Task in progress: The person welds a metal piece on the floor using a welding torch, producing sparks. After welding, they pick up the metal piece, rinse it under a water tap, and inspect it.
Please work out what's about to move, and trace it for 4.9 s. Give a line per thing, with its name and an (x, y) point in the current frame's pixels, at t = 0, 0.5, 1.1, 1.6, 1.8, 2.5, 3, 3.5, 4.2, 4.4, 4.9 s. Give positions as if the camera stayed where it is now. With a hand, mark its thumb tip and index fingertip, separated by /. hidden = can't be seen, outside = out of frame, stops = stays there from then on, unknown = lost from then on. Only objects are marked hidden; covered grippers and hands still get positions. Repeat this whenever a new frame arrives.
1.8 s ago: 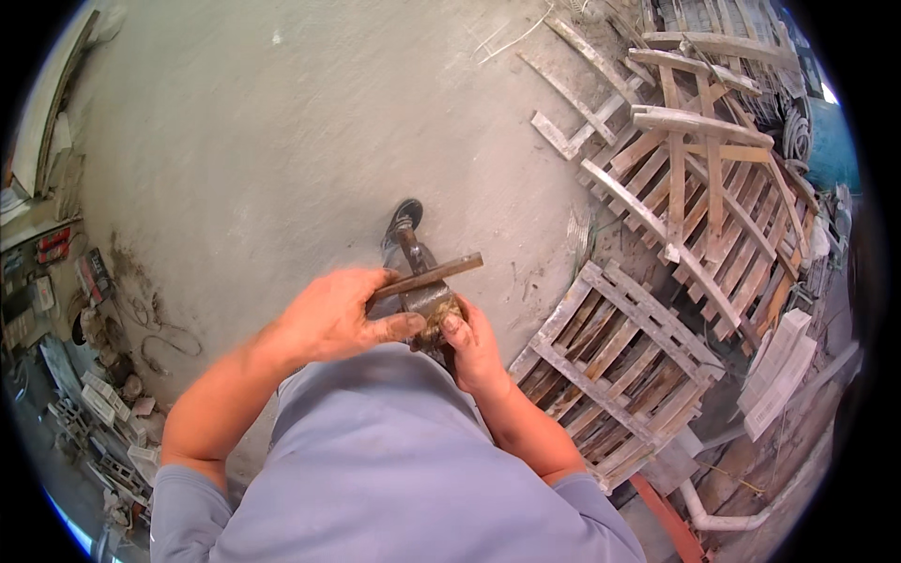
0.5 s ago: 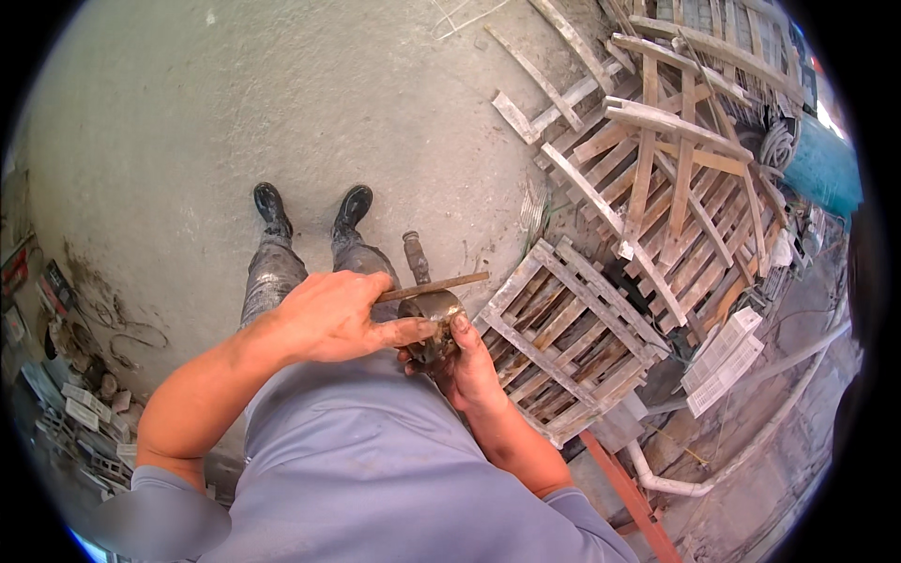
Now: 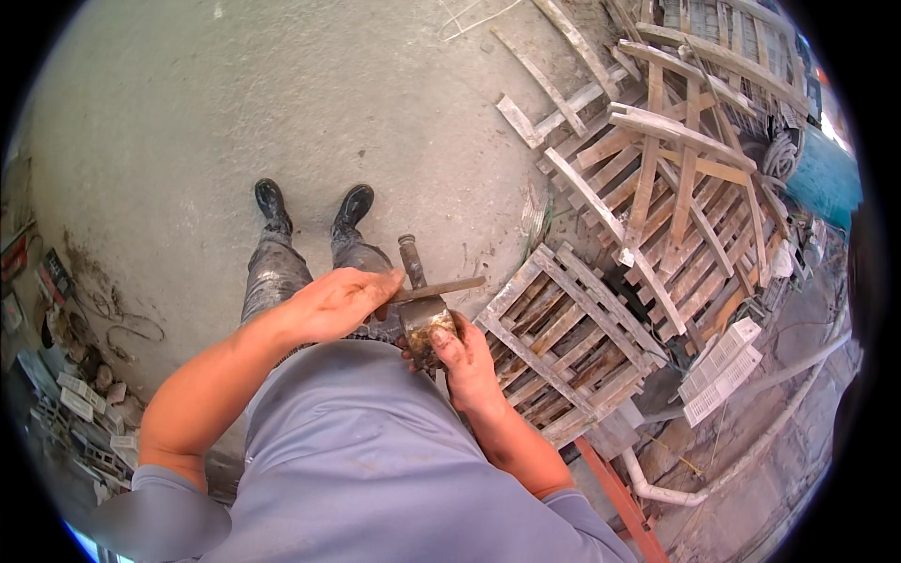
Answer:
long flat rusty metal bar: (420, 293) (412, 303) (405, 298) stops
left hand: (399, 277)/(394, 302) (404, 289)/(394, 306) (393, 283)/(393, 296) (395, 289)/(389, 299) (401, 289)/(390, 296) (389, 283)/(392, 290) (410, 279)/(412, 285) (410, 276)/(410, 286) (403, 281)/(407, 296) stops
right hand: (434, 327)/(416, 317) (414, 344)/(438, 328) (418, 335)/(425, 326) (411, 341)/(420, 326) (401, 352)/(422, 323) (421, 335)/(425, 318) (464, 323)/(416, 312) (433, 330)/(420, 313) (447, 326)/(412, 321) (447, 323)/(410, 323) (440, 335)/(406, 324)

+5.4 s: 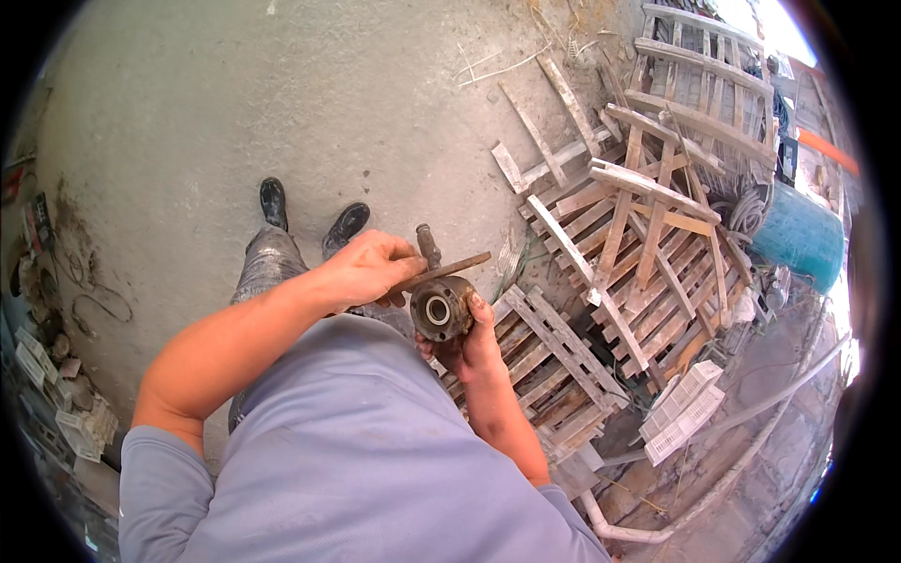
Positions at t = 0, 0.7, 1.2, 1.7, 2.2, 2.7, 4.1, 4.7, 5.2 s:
round metal housing with pipe spout: (441, 305) (435, 311) (430, 299) (428, 298) (431, 294) (442, 268) (429, 267) (457, 262) (455, 279)
long flat rusty metal bar: (422, 277) (424, 282) (420, 273) (412, 272) (404, 278) (403, 251) (393, 252) (443, 239) (460, 252)
left hand: (424, 260)/(420, 277) (427, 267)/(421, 275) (422, 259)/(406, 268) (413, 242)/(408, 265) (411, 260)/(408, 263) (426, 230)/(416, 240) (406, 228)/(394, 225) (457, 245)/(440, 219) (456, 268)/(452, 243)
right hand: (477, 289)/(426, 290) (444, 314)/(423, 307) (413, 319)/(455, 300) (410, 317)/(451, 300) (415, 313)/(452, 295) (419, 290)/(454, 260) (410, 291)/(443, 265) (455, 277)/(452, 251) (449, 291)/(460, 265)

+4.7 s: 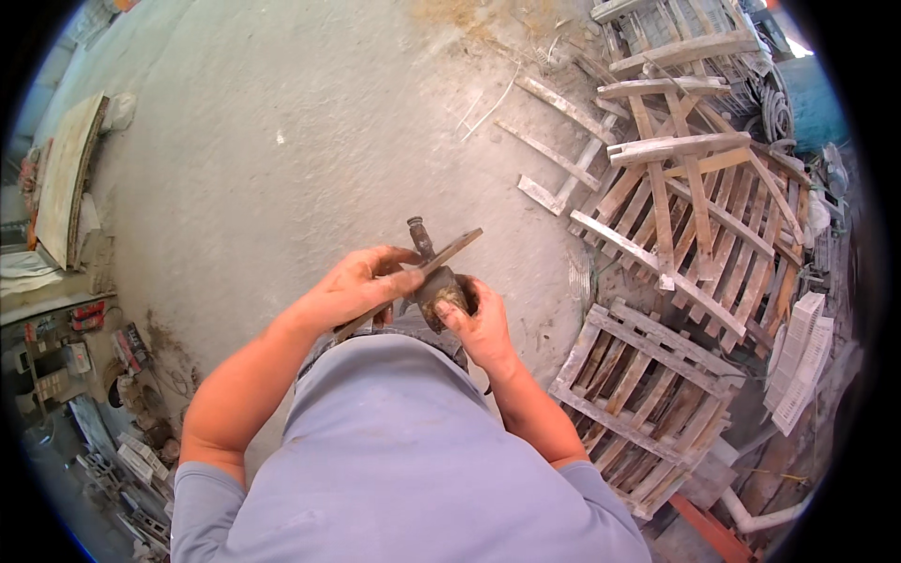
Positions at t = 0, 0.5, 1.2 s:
round metal housing with pipe spout: (441, 293) (446, 308) (411, 349)
long flat rusty metal bar: (414, 277) (432, 283) (402, 326)
left hand: (416, 277)/(415, 263) (423, 296)/(431, 278) (384, 338)/(404, 313)
right hand: (434, 305)/(441, 286) (437, 318)/(453, 295) (396, 360)/(423, 335)

